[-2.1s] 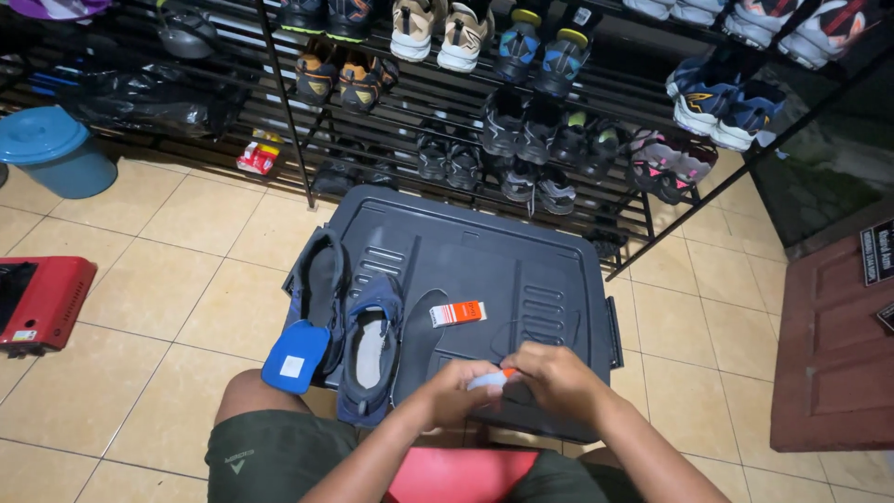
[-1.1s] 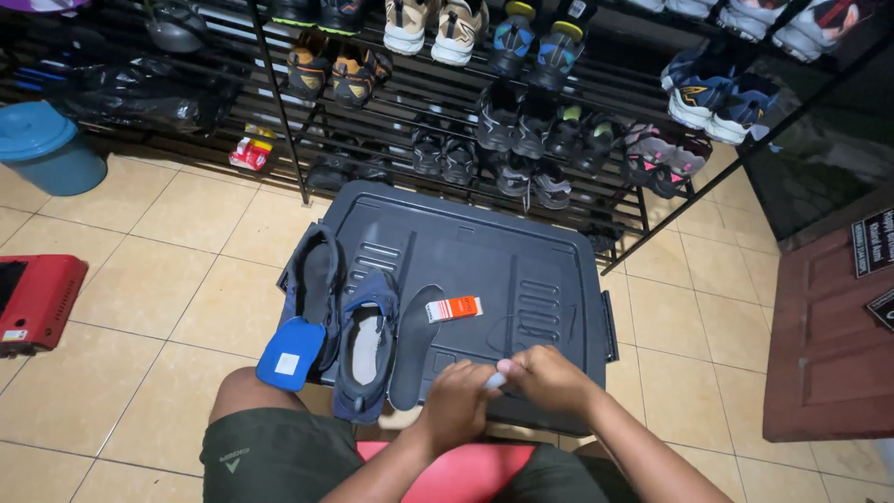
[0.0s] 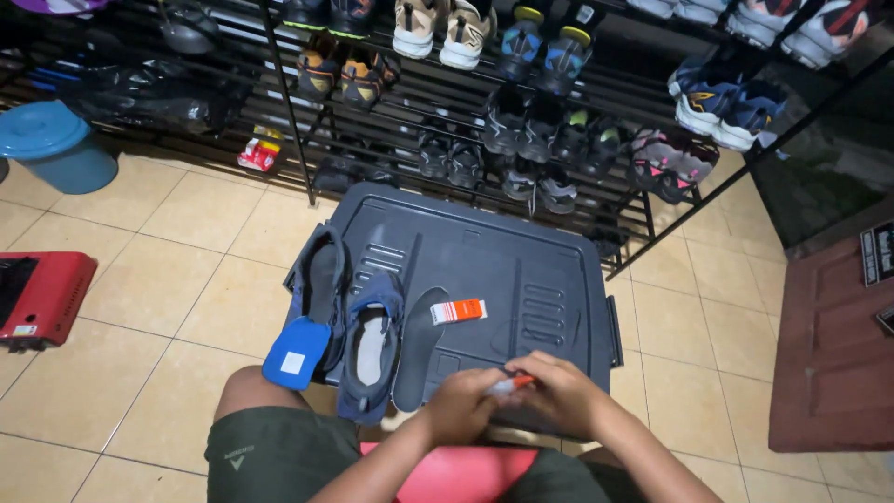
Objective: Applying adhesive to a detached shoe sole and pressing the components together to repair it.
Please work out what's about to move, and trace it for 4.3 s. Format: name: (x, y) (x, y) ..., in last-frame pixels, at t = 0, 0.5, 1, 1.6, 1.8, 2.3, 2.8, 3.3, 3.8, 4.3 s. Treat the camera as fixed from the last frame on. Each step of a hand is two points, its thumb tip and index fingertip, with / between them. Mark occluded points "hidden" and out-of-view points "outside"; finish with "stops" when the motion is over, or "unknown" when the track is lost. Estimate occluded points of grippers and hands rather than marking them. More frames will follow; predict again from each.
small glue bottle with orange cap: (508, 386) (513, 394) (511, 390) (513, 389) (520, 388) (522, 390) (522, 379) (535, 373) (542, 335) (537, 338)
orange and white glue box: (458, 312) (458, 312) (458, 312) (458, 312) (458, 312) (458, 312) (458, 312) (469, 308) (494, 323) (503, 344)
left hand: (502, 398)/(512, 386) (507, 404)/(510, 396) (517, 402)/(516, 401) (519, 402)/(521, 399) (522, 400)/(524, 402) (530, 400)/(531, 395) (528, 394)/(534, 381) (464, 333)/(467, 312) (474, 344)/(478, 316) (485, 362)/(489, 329)
right hand: (514, 394)/(507, 369) (521, 374)/(538, 411) (531, 375)/(546, 395) (533, 375)/(547, 395) (540, 392)/(529, 383) (540, 374)/(558, 404) (551, 359)/(547, 364) (545, 369)/(543, 371) (554, 336)/(551, 334) (530, 341)/(529, 338)

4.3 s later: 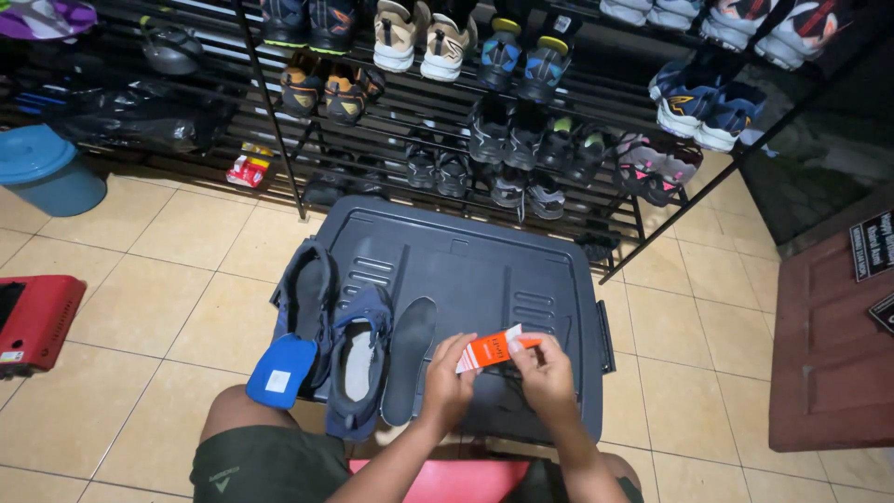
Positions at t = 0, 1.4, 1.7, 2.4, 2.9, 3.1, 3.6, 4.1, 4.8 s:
orange and white glue box: (487, 351) (472, 375) (486, 371) (580, 284) stops
navy shoe with white interior: (359, 361) (359, 361) (359, 361) (359, 361) (359, 361) (359, 361) (359, 361) (365, 360) (429, 375)
left hand: (472, 369)/(475, 335) (462, 391)/(462, 352) (474, 391)/(476, 348) (471, 399)/(455, 366) (474, 398)/(458, 364) (476, 397)/(459, 365) (394, 361)/(402, 350) (357, 386)/(340, 384) (412, 383)/(399, 385)
right hand: (515, 346)/(514, 343) (491, 385)/(493, 360) (496, 377)/(503, 358) (588, 287)/(597, 270) (572, 285)/(602, 264) (585, 284)/(623, 267) (458, 394)/(457, 382) (393, 376)/(399, 383) (484, 363)/(490, 351)

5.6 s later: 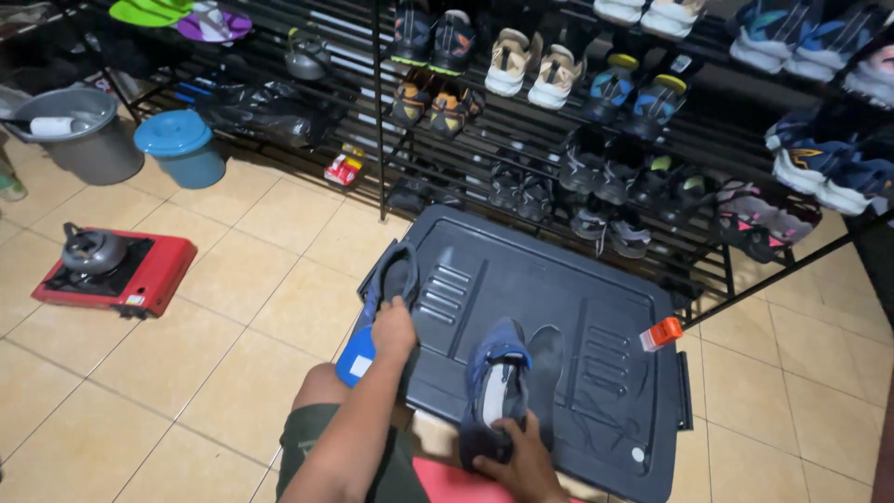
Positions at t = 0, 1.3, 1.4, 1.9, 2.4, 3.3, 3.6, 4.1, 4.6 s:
navy shoe with bright blue tongue lining: (388, 300) (464, 394) (469, 405) (500, 426) (496, 418) (479, 424) (464, 423) stops
navy shoe with white interior: (496, 391) (493, 302) stops
left hand: (398, 318)/(399, 307) (431, 377)/(475, 378) (434, 376)/(484, 383) (478, 403)/(499, 449) (476, 402)/(486, 434) (465, 392)/(483, 430) (451, 384)/(485, 415) (451, 389)/(479, 426) (440, 387)/(492, 413)
right hand: (477, 466)/(491, 430) (507, 466)/(514, 472) (499, 470)/(519, 487) (518, 414)/(511, 408) (493, 404)/(487, 396) (490, 494)/(473, 479) (487, 502)/(478, 482) outside/(449, 464) (474, 467)/(445, 421)

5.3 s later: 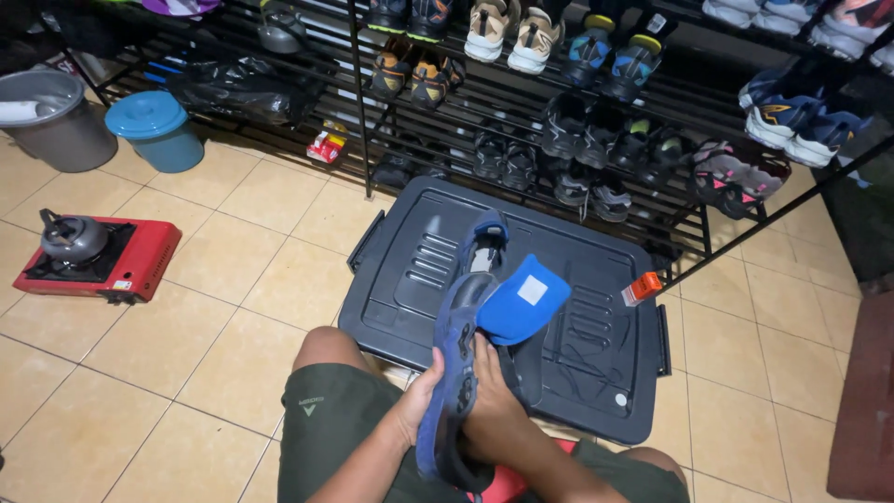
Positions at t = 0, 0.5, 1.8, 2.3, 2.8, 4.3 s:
navy shoe with bright blue tongue lining: (458, 384) (460, 385) (484, 421) (478, 419) (480, 417) (426, 308)
left hand: (436, 347)/(480, 348) (437, 345)/(485, 376) (480, 408)/(477, 397) (451, 398)/(481, 381) (463, 414)/(481, 391) (413, 288)/(406, 287)
right hand: (453, 419)/(438, 359) (483, 403)/(471, 381) (503, 366)/(528, 374) (499, 415)/(492, 416) (516, 401)/(504, 391) (458, 441)/(462, 424)

